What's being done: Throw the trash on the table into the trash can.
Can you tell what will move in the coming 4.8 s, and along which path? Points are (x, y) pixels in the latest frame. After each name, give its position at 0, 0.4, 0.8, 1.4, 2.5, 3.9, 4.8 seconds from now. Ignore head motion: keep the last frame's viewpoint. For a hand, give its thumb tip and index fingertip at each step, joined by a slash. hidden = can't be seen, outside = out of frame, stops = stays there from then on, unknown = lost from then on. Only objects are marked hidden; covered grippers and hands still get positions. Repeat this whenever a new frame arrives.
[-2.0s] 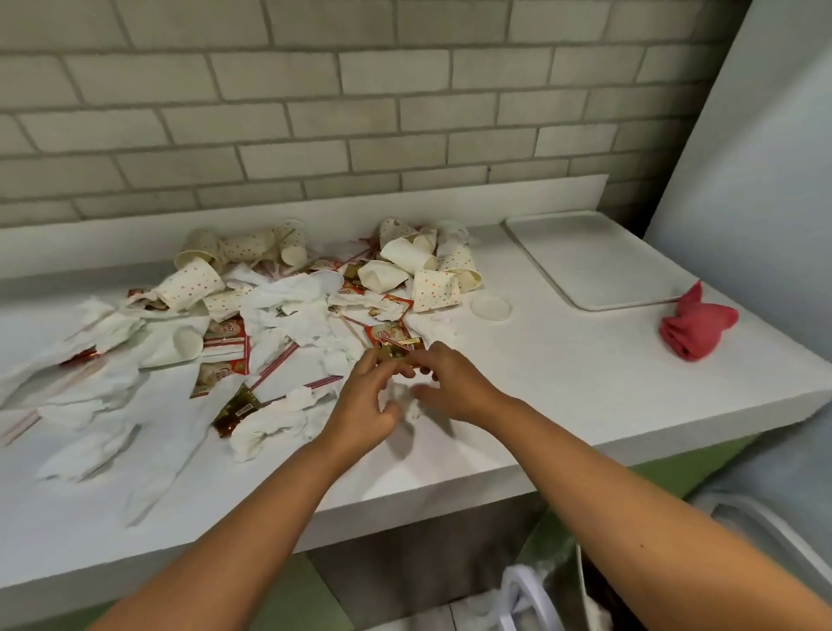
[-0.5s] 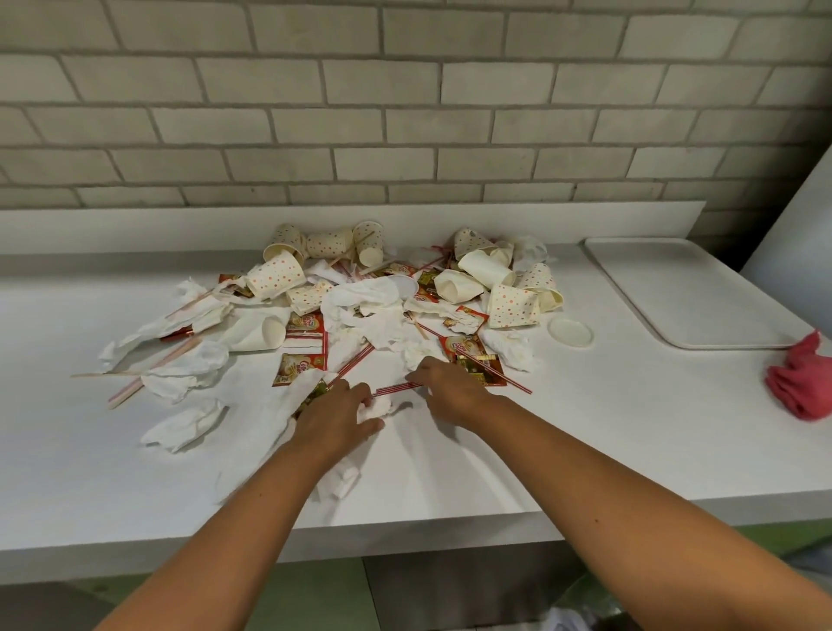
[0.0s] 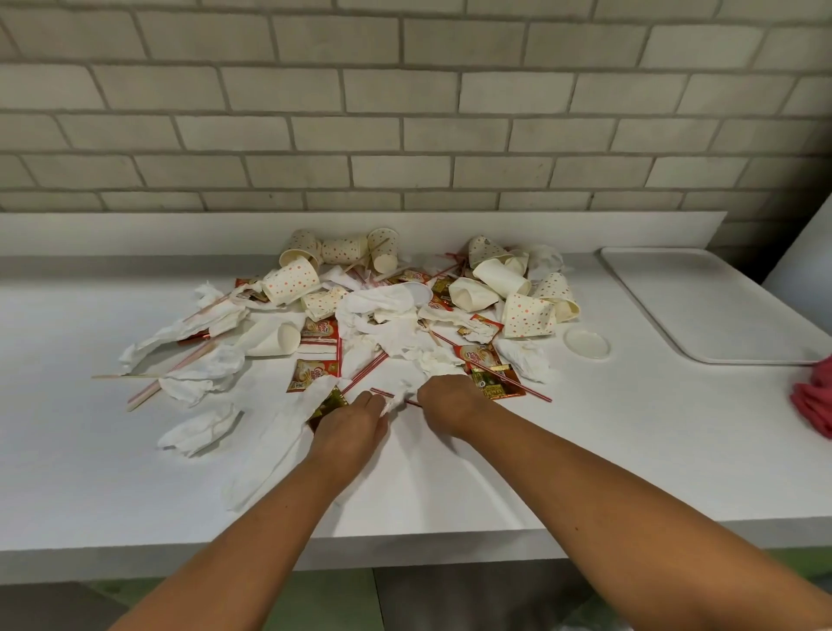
crumpled white napkin: (389, 406) (376, 434) (372, 424) (496, 420) outside hidden hidden
small white tissue wad: hidden hidden hidden (567, 443) outside hidden hidden
red straw: (397, 398) (403, 416) (402, 411) (578, 455) hidden hidden hidden
long flat white napkin: (276, 442) (276, 442) (276, 442) (276, 442) (276, 442) (276, 442) (277, 396)
left hand: (381, 437)/(378, 421) (378, 378)/(374, 377) (358, 331)/(357, 335) (473, 327)/(477, 347) outside (459, 410)/(457, 389) (273, 387)/(263, 400)
right hand: (436, 396)/(428, 395) (432, 405)/(433, 401) (440, 414)/(433, 409) (538, 418)/(556, 424) outside (508, 444)/(507, 429) (316, 419)/(328, 413)

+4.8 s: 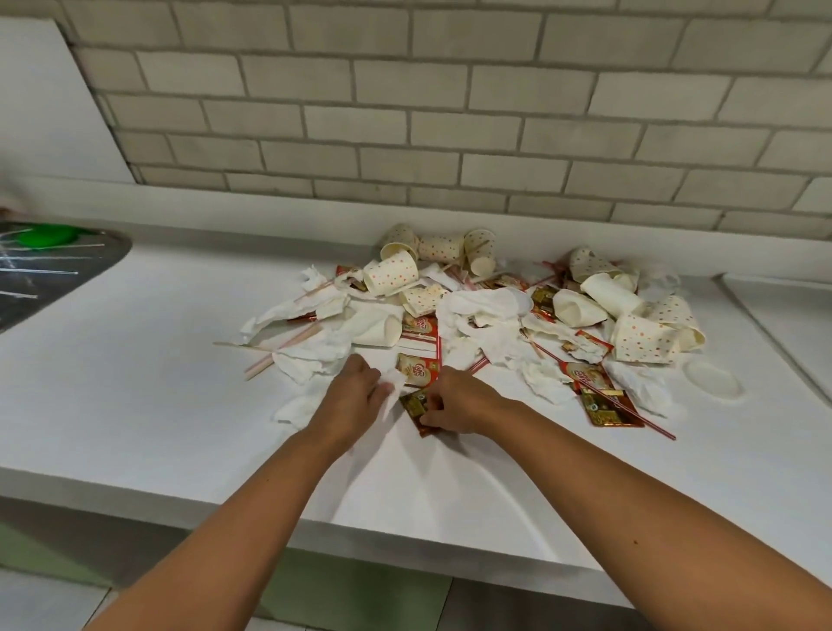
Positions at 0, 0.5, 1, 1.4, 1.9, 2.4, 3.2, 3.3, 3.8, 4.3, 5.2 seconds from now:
long flat white napkin: (387, 388) (327, 400) (324, 380) (337, 355) (405, 321) (784, 459) outside outside outside hidden hidden
crumpled white tissue: (312, 358) (312, 358) (312, 358) (333, 353) (401, 318) (772, 450) outside outside outside hidden hidden
dark gold sachet: (419, 410) (417, 401) (402, 370) (404, 370) (463, 334) (827, 472) outside hidden hidden hidden hidden
red coffee sachet: (417, 370) (417, 370) (420, 390) (421, 393) (477, 364) outside hidden hidden hidden hidden hidden
left hand: (386, 379)/(373, 390) (315, 351)/(326, 360) (325, 391)/(317, 388) (336, 364)/(326, 358) (401, 323)/(391, 311) (793, 457)/(791, 443) outside outside outside outside (562, 379)/(557, 359)
right hand: (422, 417)/(439, 414) (412, 417)/(428, 376) (392, 383)/(410, 364) (398, 386)/(410, 359) (462, 333)/(465, 333) (791, 479)/(802, 475) outside outside outside outside (624, 402)/(622, 397)

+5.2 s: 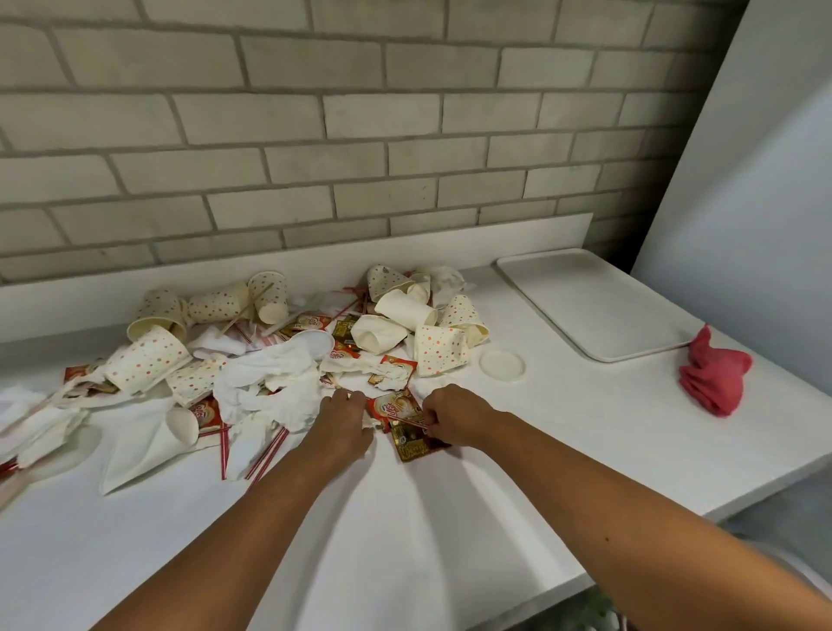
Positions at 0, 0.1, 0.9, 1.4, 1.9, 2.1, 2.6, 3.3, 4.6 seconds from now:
red and gold sachets: (408, 427) (408, 427) (410, 434) (396, 427) (391, 422) (414, 386) (689, 506) outside hidden
long red straw: (403, 419) (394, 417) (359, 397) (337, 390) (340, 391) (372, 386) (623, 426) hidden hidden
small crumpled white tissue: (368, 419) (367, 419) (353, 424) (327, 411) (333, 414) (369, 407) (658, 492) outside hidden
red sachet with crumpled tissue: (377, 370) (377, 370) (377, 370) (377, 370) (377, 370) (377, 370) (377, 370) (377, 370) (397, 371)
left hand: (369, 422)/(362, 399) (359, 419)/(361, 399) (347, 350)/(358, 369) (317, 339)/(330, 358) (323, 338)/(336, 359) (351, 335)/(365, 351) (639, 423)/(651, 443) (761, 630)/(736, 604) (389, 368)/(386, 352)
right hand: (429, 425)/(429, 417) (433, 423)/(432, 417) (384, 411)/(385, 399) (391, 433)/(397, 411) (387, 429)/(389, 415) (409, 400)/(416, 385) (676, 502)/(674, 491) outside (442, 407)/(447, 387)

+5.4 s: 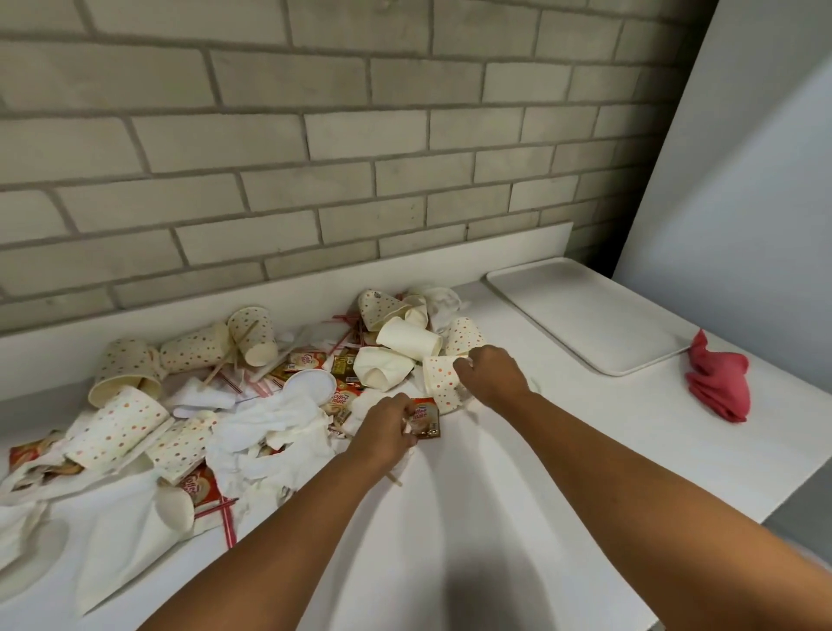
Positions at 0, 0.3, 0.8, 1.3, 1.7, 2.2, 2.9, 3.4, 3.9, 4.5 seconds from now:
crumpled white tissue: (458, 389) (450, 373) (446, 384) (478, 394) (594, 415) (806, 552) outside hidden hidden hidden
crushed polka-dot paper cup: (445, 383) (443, 385) (462, 411) (493, 434) (622, 469) outside outside hidden hidden hidden
red sachet with crumpled tissue: (417, 418) (413, 418) (418, 426) (421, 436) (531, 438) (620, 531) outside hidden hidden hidden
left hand: (418, 437)/(413, 411) (406, 434)/(386, 400) (382, 413)/(392, 390) (431, 434)/(405, 416) (536, 416)/(538, 417) (815, 578)/(791, 564) outside/(736, 598) (768, 601)/(767, 602) (485, 508)/(483, 500) (285, 519)/(273, 500)
right hand: (465, 359)/(475, 380) (448, 393)/(451, 352) (451, 406)/(447, 365) (479, 415)/(475, 379) (595, 448)/(592, 417) (828, 601)/(807, 555) outside (771, 622)/outside (525, 521)/(538, 525) (355, 470)/(360, 437)

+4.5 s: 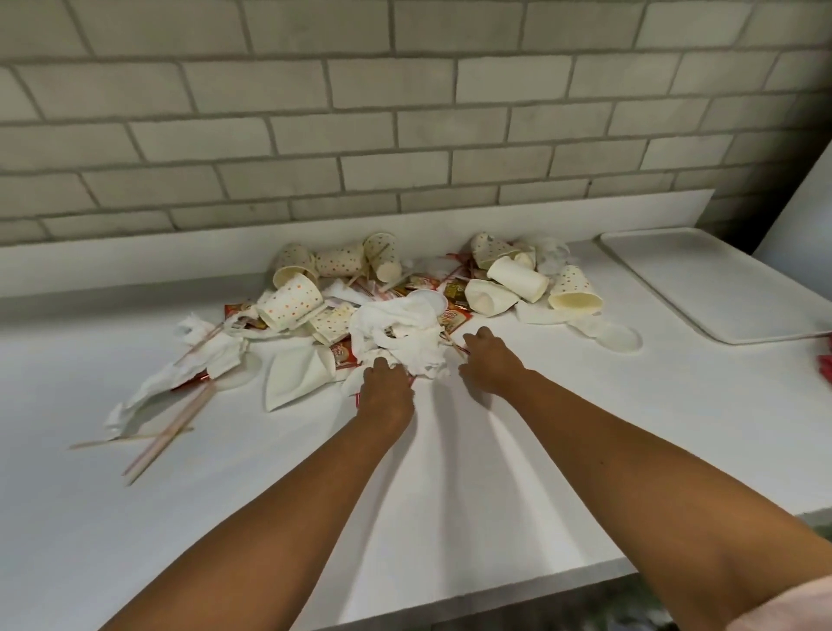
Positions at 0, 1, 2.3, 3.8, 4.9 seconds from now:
red striped straws: hidden (453, 377) (407, 334) (319, 290) (363, 291)
wooden stirrer: hidden (500, 386) (499, 347) hidden hidden
large crumpled white napkin: (395, 330) (395, 330) (395, 330) (413, 318) (449, 302)
left hand: (406, 385)/(396, 373) (436, 385)/(436, 376) (413, 318)/(424, 322) (318, 280)/(332, 290) (364, 279)/(376, 293)
right hand: (462, 365)/(467, 344) (489, 386)/(493, 378) (466, 326)/(470, 323) (384, 297)/(397, 303) (442, 279)/(448, 280)

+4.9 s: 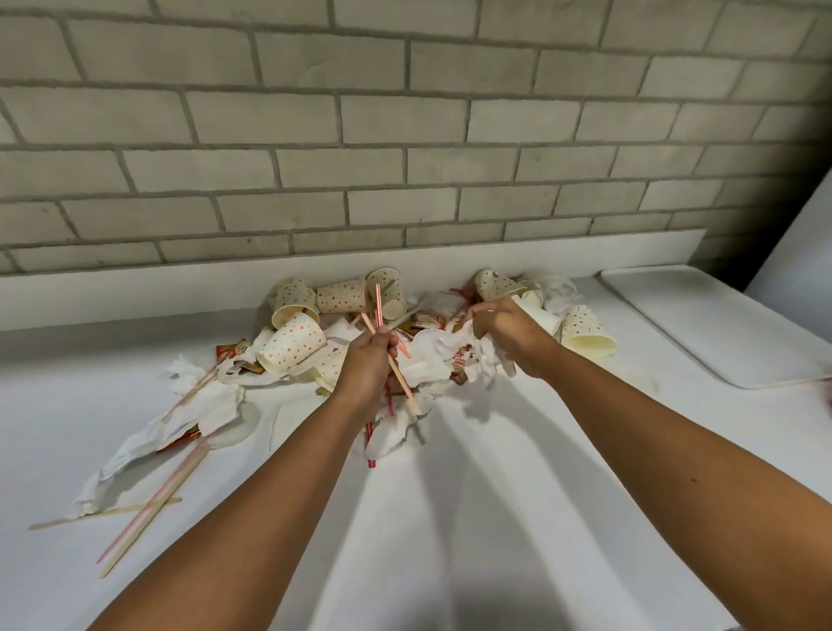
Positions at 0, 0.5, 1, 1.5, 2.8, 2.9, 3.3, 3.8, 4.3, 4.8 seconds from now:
red striped straws: (383, 341) (601, 385) outside outside hidden hidden hidden hidden hidden hidden
large crumpled white napkin: (474, 353) (695, 420) outside outside hidden hidden hidden hidden hidden hidden
flattened white paper cup: (291, 422) (291, 422) (291, 422) (291, 422) (291, 422) (291, 422) (291, 422) (291, 422) (296, 424) (346, 366)
long twisted white napkin: (159, 438) (159, 438) (159, 438) (159, 438) (159, 438) (159, 438) (159, 438) (159, 438) (204, 431) (218, 372)
left hand: (383, 327)/(398, 344) (602, 363)/(619, 390) outside outside (431, 436)/(426, 405) (423, 433)/(414, 391) (415, 449)/(417, 443) (218, 407)/(229, 410) (180, 437)/(177, 435) (212, 378)/(219, 356)
right hand: (469, 329)/(480, 333) (631, 386)/(645, 385) outside outside (523, 486)/(517, 489) (496, 484)/(489, 484) (440, 434)/(434, 441) (323, 441)/(304, 388) (322, 454)/(305, 411) (340, 355)/(346, 341)

